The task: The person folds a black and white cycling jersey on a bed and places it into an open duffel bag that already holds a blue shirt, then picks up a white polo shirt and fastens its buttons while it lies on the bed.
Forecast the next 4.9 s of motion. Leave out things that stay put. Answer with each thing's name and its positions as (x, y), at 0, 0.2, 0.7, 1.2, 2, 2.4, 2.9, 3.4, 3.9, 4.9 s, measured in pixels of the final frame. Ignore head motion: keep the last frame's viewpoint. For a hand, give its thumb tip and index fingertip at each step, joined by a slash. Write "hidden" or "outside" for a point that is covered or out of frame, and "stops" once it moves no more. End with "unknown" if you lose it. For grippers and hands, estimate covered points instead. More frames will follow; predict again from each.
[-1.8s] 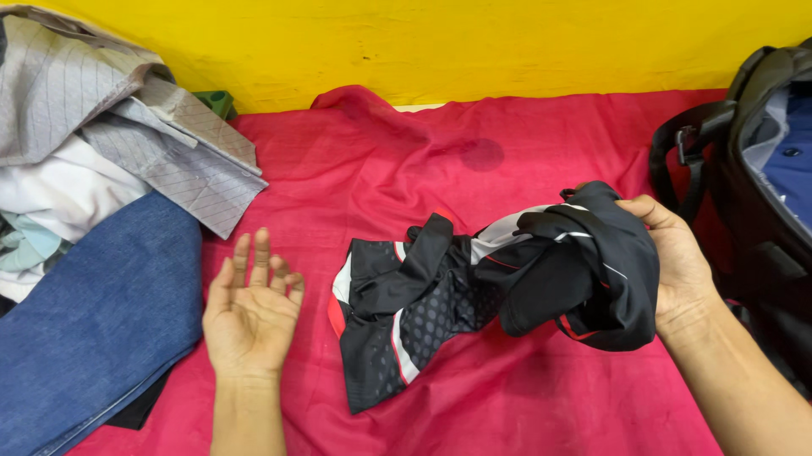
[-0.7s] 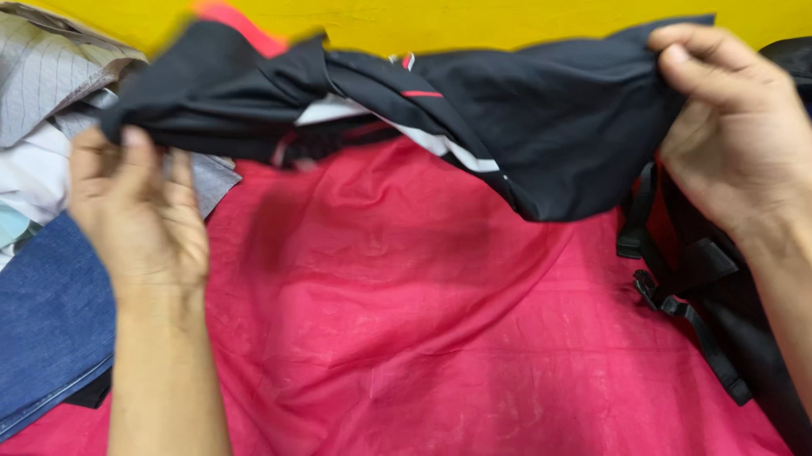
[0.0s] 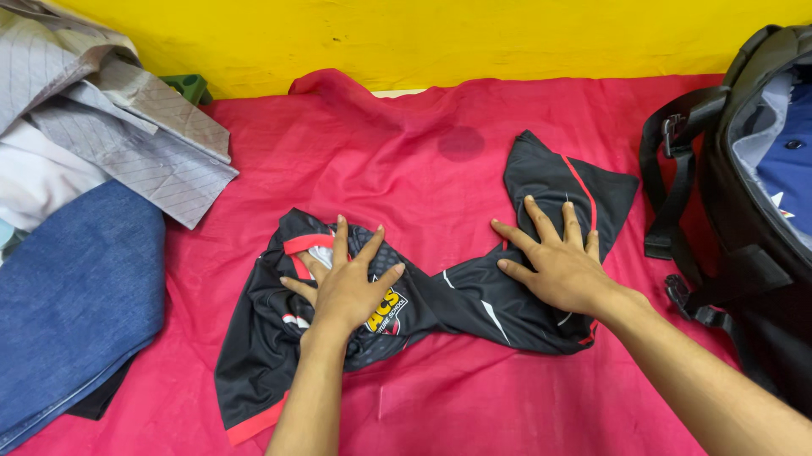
black and white cycling jersey with red trim: (431, 301) (435, 242) (432, 223) (442, 203) (436, 221) (441, 231) (413, 119) (441, 241) (435, 225) (415, 237)
left hand: (401, 269)/(379, 233) (398, 205)/(384, 178) (399, 83)/(379, 98) unknown
right hand: (498, 266)/(492, 222) (499, 219)/(498, 182) (487, 202)/(461, 163) (530, 174)/(525, 144) (590, 161)/(591, 168) (638, 152)/(607, 153) outside/(767, 18) (684, 189)/(652, 191) (588, 227)/(584, 212) (645, 194)/(604, 177)

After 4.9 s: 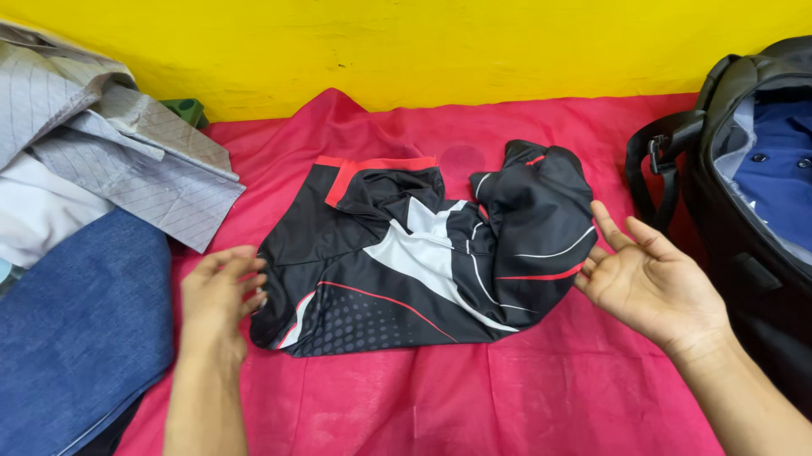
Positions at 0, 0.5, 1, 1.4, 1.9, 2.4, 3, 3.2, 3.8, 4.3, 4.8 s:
black and white cycling jersey with red trim: (425, 260) (427, 260) (430, 265) (427, 264) (415, 242) (407, 247) (422, 292) (412, 278) (417, 318) (420, 316) (425, 331)
left hand: (245, 257)/(249, 252) (356, 307)/(343, 284) (310, 331)/(310, 300) (290, 314)/(263, 276) (264, 237)/(263, 223) (32, 196)/(48, 182) (286, 289)/(262, 283) (223, 254)/(219, 251) (158, 288)/(178, 295) (355, 234)/(358, 212) (405, 278)/(418, 235)
right hand: (628, 217)/(592, 203) (590, 275)/(556, 257) (599, 244)/(563, 244) (580, 235)/(556, 230) (581, 210)/(558, 194) (751, 157)/(654, 126) (640, 225)/(574, 221) (709, 186)/(605, 173) (641, 268)/(629, 285) (498, 271)/(504, 240) (492, 263)/(510, 236)

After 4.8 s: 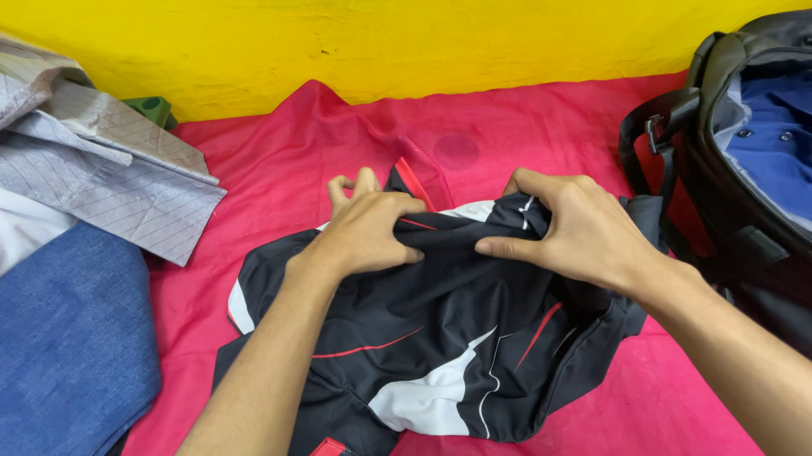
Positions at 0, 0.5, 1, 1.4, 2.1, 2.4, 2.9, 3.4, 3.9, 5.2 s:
black and white cycling jersey with red trim: (431, 317) (418, 274) (404, 251) (460, 352) (415, 218) (413, 231) (417, 234) (415, 237) (418, 239) (421, 260)
left hand: (410, 263)/(420, 219) (281, 279)/(247, 250) (103, 250)/(76, 235) (241, 354)/(271, 271) (205, 93)/(146, 40) (261, 253)/(233, 217) (254, 356)/(226, 330) (215, 355)/(188, 359) (198, 330)/(210, 343) (105, 416)/(115, 394)
right hand: (502, 240)/(517, 212) (714, 143)/(691, 157) (731, 196)/(713, 192) (771, 377)/(691, 343) (639, 156)/(627, 121) (623, 287)/(593, 258) (632, 342)/(623, 299) (660, 351)/(728, 319) (684, 305)/(663, 306) (739, 399)/(733, 407)

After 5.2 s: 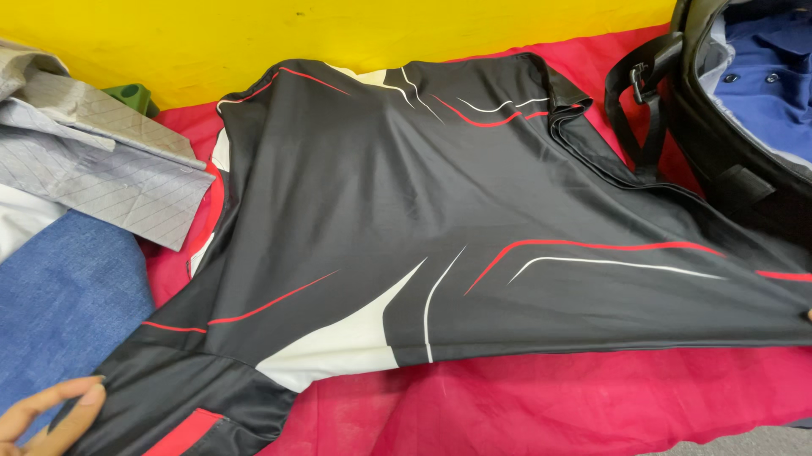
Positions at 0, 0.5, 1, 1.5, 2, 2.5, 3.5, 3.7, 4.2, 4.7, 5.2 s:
black and white cycling jersey with red trim: (412, 228) (416, 235) (419, 235) (426, 236) (433, 243) (418, 237) (420, 219) (422, 219) (391, 139) (396, 218) (416, 213)
left hand: (106, 402)/(113, 380) (140, 359)/(124, 360) (260, 196)/(253, 189) (229, 182)/(224, 178) (209, 159)/(195, 146) (260, 217)/(233, 185) (178, 279)/(178, 283) (184, 268)/(184, 261) (109, 154)/(102, 104) (137, 321)/(122, 270) (180, 344)/(151, 297)
right hand: (736, 339)/(731, 348) (688, 293)/(700, 308) (557, 127)/(555, 124) (557, 140)/(560, 100) (594, 165)/(601, 132) (557, 228)/(561, 190) (558, 360)/(552, 334) (553, 363)/(553, 346) (665, 84)/(642, 99) (632, 328)/(601, 298) (762, 243)/(745, 235)

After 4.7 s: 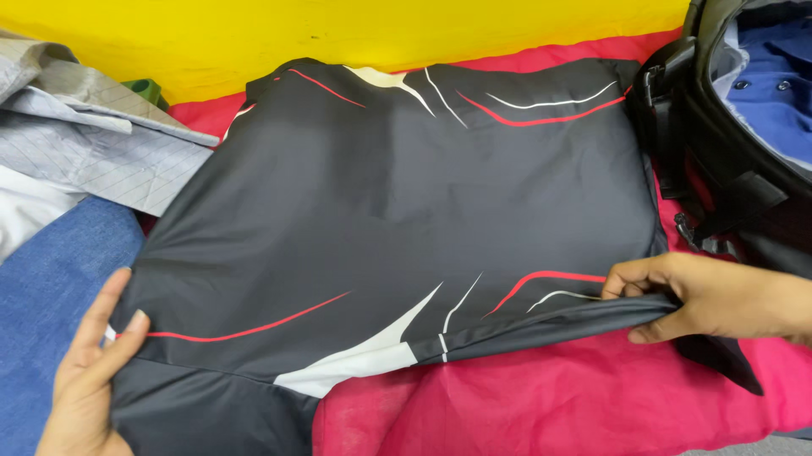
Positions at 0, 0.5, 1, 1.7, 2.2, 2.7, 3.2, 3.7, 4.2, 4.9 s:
black and white cycling jersey with red trim: (406, 222) (426, 216) (431, 219) (436, 222) (429, 212) (434, 200) (439, 192) (433, 190) (432, 177) (433, 198)
left hand: (145, 319)/(131, 267) (186, 343)/(158, 295) (226, 417)/(199, 340) (220, 395)/(199, 364) (146, 313)/(157, 287) (161, 258)/(185, 248) (216, 276)/(185, 265) (164, 270)/(153, 275) (69, 218)/(64, 207) (79, 273)/(72, 263)
right hand: (644, 340)/(613, 308) (777, 256)/(760, 247) (747, 304)/(730, 308) (691, 309)/(670, 295) (715, 202)/(702, 198) (714, 278)/(666, 259) (669, 257)/(677, 215) (678, 302)/(674, 226) (758, 164)/(765, 132) (735, 267)/(717, 253)

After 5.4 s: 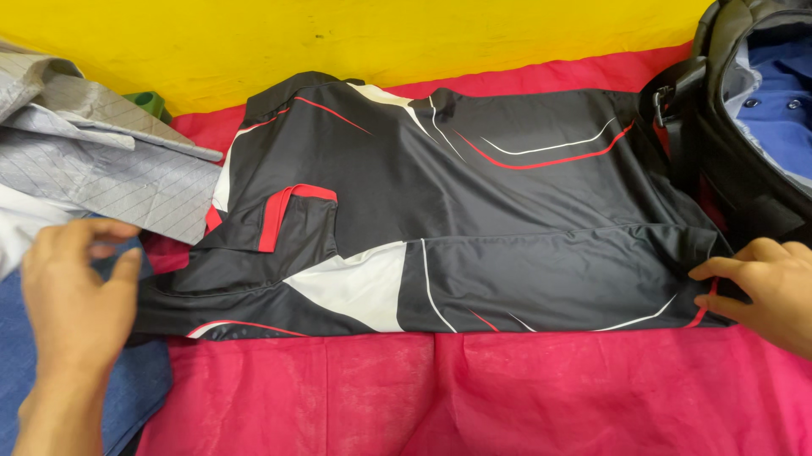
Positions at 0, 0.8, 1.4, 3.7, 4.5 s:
left hand: (133, 263)/(124, 243) (241, 244)/(248, 203) (274, 165)/(270, 137) (205, 66)/(212, 53) (132, 110)/(117, 72)
right hand: (700, 299)/(698, 271) (699, 272)/(646, 249) (573, 237)/(559, 204) (551, 129)/(568, 109) (636, 139)/(633, 128)

